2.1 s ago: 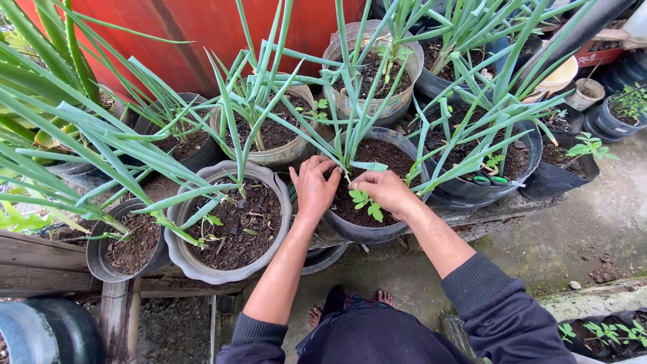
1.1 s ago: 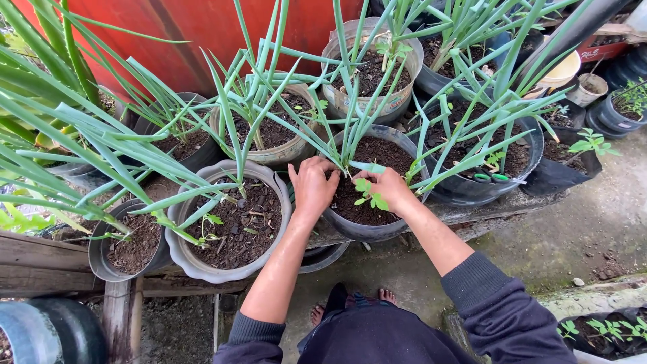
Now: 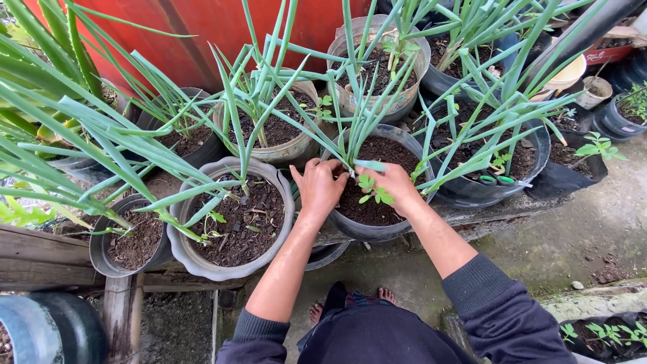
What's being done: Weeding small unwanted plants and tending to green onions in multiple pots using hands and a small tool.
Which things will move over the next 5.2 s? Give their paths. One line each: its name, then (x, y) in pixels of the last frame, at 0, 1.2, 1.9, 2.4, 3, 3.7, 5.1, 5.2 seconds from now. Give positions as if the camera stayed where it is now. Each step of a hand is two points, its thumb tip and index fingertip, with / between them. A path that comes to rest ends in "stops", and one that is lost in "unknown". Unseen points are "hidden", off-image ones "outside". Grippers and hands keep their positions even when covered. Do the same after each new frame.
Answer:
left hand: (343, 174)/(341, 166) (338, 168)/(340, 165) (335, 178)/(336, 171) (342, 179)/(342, 176) (344, 182)/(345, 181) (343, 174)/(341, 170) (343, 184)/(340, 176) (342, 184)/(340, 176)
right hand: (360, 171)/(356, 168) (361, 171)/(361, 170) (359, 175)/(359, 173) (353, 175)/(355, 177) (354, 180)/(356, 178) (383, 159)/(379, 159) (375, 151)/(375, 153) (375, 152)/(374, 154)

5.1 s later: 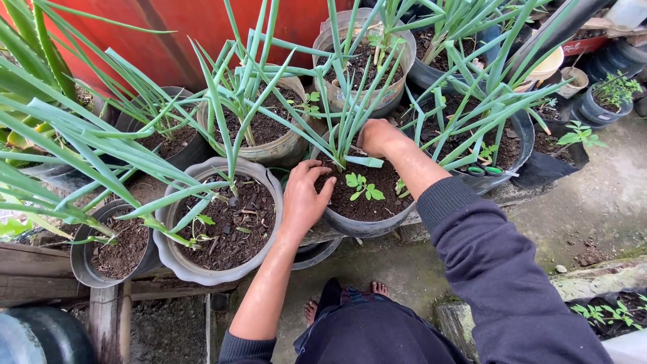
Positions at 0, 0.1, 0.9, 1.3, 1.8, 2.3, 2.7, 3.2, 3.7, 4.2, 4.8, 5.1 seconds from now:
left hand: (332, 181)/(330, 173) (332, 181)/(329, 173) (336, 184)/(331, 174) (337, 184)/(332, 174) (337, 183)/(332, 173) (337, 186)/(332, 175) (335, 184)/(330, 175) (331, 182)/(327, 173) (325, 174)/(321, 169) (330, 187)/(326, 183) (339, 200)/(330, 196) (341, 206)/(334, 206)
right hand: (363, 147)/(364, 149) (363, 147)/(363, 150) (359, 145)/(368, 150) (365, 136)/(367, 144) (366, 129)/(366, 136) (358, 139)/(357, 146) (378, 139)/(385, 141) (374, 141)/(376, 141) (370, 143)/(371, 146) (370, 174)/(377, 173) (369, 187)/(363, 182) (386, 184)/(385, 188)

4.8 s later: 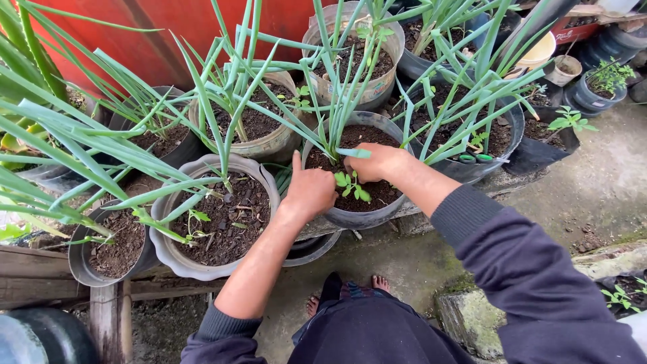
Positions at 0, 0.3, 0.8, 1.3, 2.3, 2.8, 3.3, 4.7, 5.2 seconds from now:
green onion plant: (453, 142) (453, 142) (453, 142) (453, 142) (453, 142) (453, 142) (453, 142) (442, 148) (456, 170)
left hand: (334, 194)/(326, 190) (337, 200)/(330, 200) (349, 221)/(348, 211) (407, 227)/(389, 200) (401, 206)/(400, 192) (396, 213)/(401, 204) (412, 138)/(401, 121) (399, 189)/(408, 181) (434, 184)/(447, 138)
right hand: (364, 180)/(358, 175) (381, 176)/(380, 180) (428, 202)/(416, 201) (432, 170)/(415, 168) (428, 179)/(415, 149) (487, 172)/(493, 156) (420, 177)/(416, 143) (432, 165)/(440, 139) (450, 168)/(452, 156)

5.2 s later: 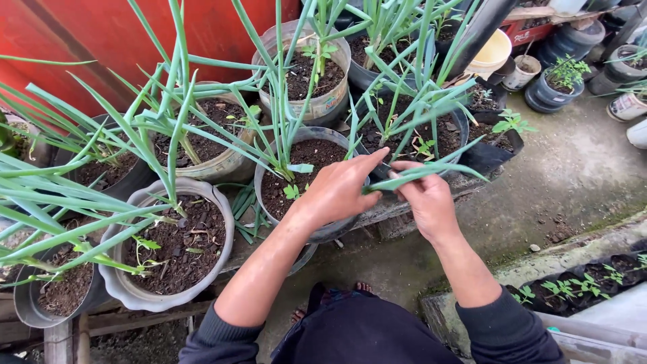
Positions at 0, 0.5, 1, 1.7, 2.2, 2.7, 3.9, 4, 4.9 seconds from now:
green onion plant: (396, 180) (391, 156) (394, 152) (385, 151) (382, 150) (376, 148) (368, 144) (372, 143) (384, 133)
left hand: (373, 196)/(383, 150) (365, 158)/(371, 153) (410, 123)/(406, 116) (352, 107)/(355, 100) (370, 127)/(373, 130) (388, 108)/(394, 111) (344, 156)/(348, 148) (349, 160)/(355, 148) (385, 128)/(380, 129)
right hand: (393, 178)/(396, 166) (405, 172)/(405, 162) (420, 150)/(422, 141) (544, 93)/(556, 87) (477, 142)/(475, 135) (389, 136)/(383, 131) (356, 155)/(354, 150) (367, 150)/(362, 147) (386, 110)/(379, 104)

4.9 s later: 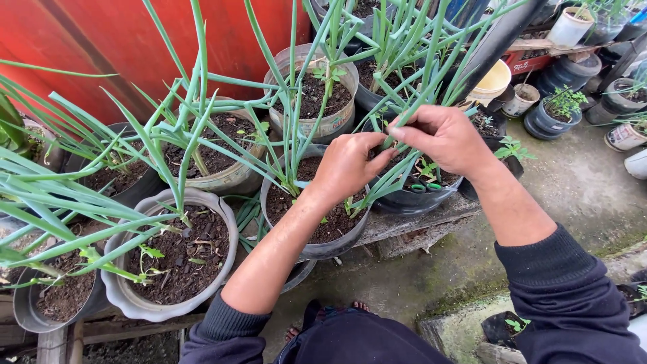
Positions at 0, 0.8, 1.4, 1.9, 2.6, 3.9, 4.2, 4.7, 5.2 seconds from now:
green onion plant: (392, 154) (401, 152) (385, 172) stops
left hand: (393, 150)/(387, 150) (409, 132)/(385, 147) (355, 80)/(333, 92) (251, 237)/(257, 234) (245, 237)/(253, 233) (244, 161)/(259, 155) (262, 202)/(268, 192) (306, 233)/(303, 235) (291, 219)/(279, 216)
right hand: (394, 133)/(388, 127) (535, 17)/(542, 6) (447, 207)/(457, 208) (347, 191)/(336, 189) (314, 138)/(313, 123) (346, 205)/(334, 190) (338, 181)/(343, 190) (343, 217)/(348, 201) (312, 177)/(320, 178)

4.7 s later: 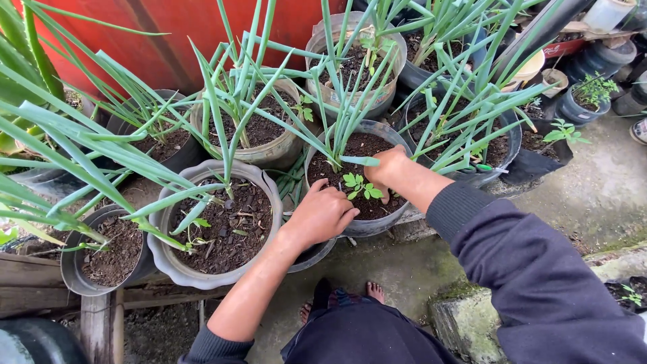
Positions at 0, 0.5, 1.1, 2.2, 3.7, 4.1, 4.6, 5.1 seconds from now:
left hand: (354, 212)/(348, 214) (339, 197)/(324, 194) (332, 188)/(321, 191) (345, 206)/(338, 208) (350, 200)/(322, 195) (346, 198)/(321, 191) (325, 182)/(320, 184) (343, 205)/(335, 205)
right hand: (384, 198)/(389, 183) (352, 157)/(359, 159) (361, 150)/(365, 150) (368, 190)/(369, 187) (358, 146)/(361, 149) (340, 139)/(343, 147) (354, 162)/(364, 162) (363, 177)/(366, 181)

